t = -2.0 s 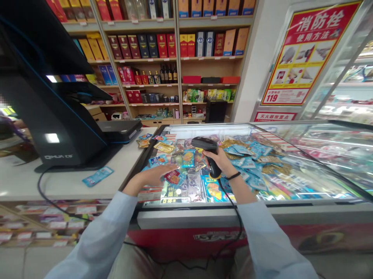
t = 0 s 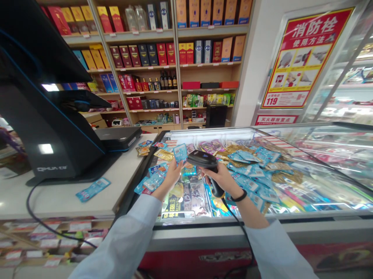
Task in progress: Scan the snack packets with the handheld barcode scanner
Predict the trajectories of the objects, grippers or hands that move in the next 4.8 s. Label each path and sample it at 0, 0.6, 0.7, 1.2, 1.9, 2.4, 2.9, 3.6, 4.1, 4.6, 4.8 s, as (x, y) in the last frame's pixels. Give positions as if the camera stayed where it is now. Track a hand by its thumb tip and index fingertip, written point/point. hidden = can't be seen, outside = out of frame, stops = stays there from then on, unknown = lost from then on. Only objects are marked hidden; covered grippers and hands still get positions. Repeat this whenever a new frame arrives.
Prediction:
black handheld barcode scanner: (207, 166) (212, 162) (213, 161) (274, 158) (310, 163) (226, 160) (210, 167) (212, 167) (209, 168) stops
blue snack packet: (181, 153) (190, 163) (191, 163) (234, 156) hidden hidden hidden hidden hidden hidden hidden
blue snack packet: (93, 190) (93, 190) (93, 190) (93, 190) (93, 190) (93, 190) (82, 197) (128, 170) (177, 159) (169, 154) (170, 154)
left hand: (185, 159)/(183, 151) (190, 167)/(188, 158) (190, 167)/(189, 159) (236, 161)/(233, 153) (241, 151)/(242, 146) (168, 166)/(170, 162) (109, 183)/(109, 183) (129, 171)/(120, 162) (177, 157)/(171, 150) (168, 153)/(164, 146) (169, 154)/(165, 145)
right hand: (202, 169)/(203, 175) (207, 163)/(207, 168) (209, 162)/(209, 167) (266, 156)/(264, 161) (297, 159)/(299, 161) (219, 159)/(220, 162) (205, 167)/(206, 169) (206, 166)/(207, 171) (204, 169)/(205, 175) (202, 173)/(205, 179) (202, 173)/(205, 179)

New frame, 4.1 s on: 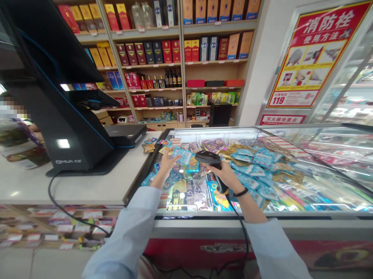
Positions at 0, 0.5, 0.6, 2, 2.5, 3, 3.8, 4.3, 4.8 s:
black handheld barcode scanner: (212, 165) (210, 166) (210, 165) (234, 161) (280, 160) (269, 160) (200, 170) (206, 160) (204, 159)
blue snack packet: (182, 156) (174, 152) (175, 152) (196, 160) hidden hidden hidden hidden hidden
blue snack packet: hidden hidden hidden hidden hidden hidden (169, 175) (175, 150) (173, 156)
left hand: (181, 155)/(176, 147) (173, 150)/(170, 144) (174, 151)/(170, 143) (194, 159)/(191, 152) unknown
right hand: (207, 166)/(208, 172) (205, 169)/(207, 175) (205, 170)/(208, 176) (228, 161)/(228, 167) (273, 158)/(271, 164) (261, 157)/(260, 163) (194, 171)/(197, 174) (201, 160)/(202, 164) (199, 162)/(200, 167)

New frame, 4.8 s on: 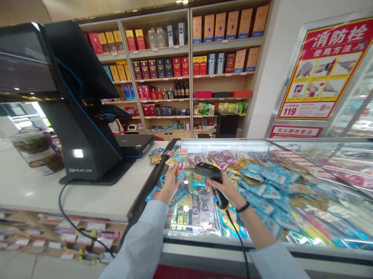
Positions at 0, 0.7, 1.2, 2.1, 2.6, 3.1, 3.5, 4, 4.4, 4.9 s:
black handheld barcode scanner: (212, 177) (211, 178) (209, 180) (212, 180) (224, 179) (315, 200) (360, 236) (317, 217) (288, 202) (236, 188)
blue snack packet: (180, 170) (181, 173) (179, 170) (176, 166) (180, 167) (216, 177) (261, 190) hidden hidden hidden
left hand: (178, 164)/(177, 166) (180, 163)/(184, 161) unknown
right hand: (207, 181)/(208, 185) (206, 181)/(208, 186) (206, 186)/(209, 189) (208, 185)/(211, 190) (219, 182)/(220, 188) (304, 197)/(301, 205) (341, 225)/(336, 236) (302, 210)/(300, 219) (277, 199)/(276, 207) (229, 188)/(229, 196)

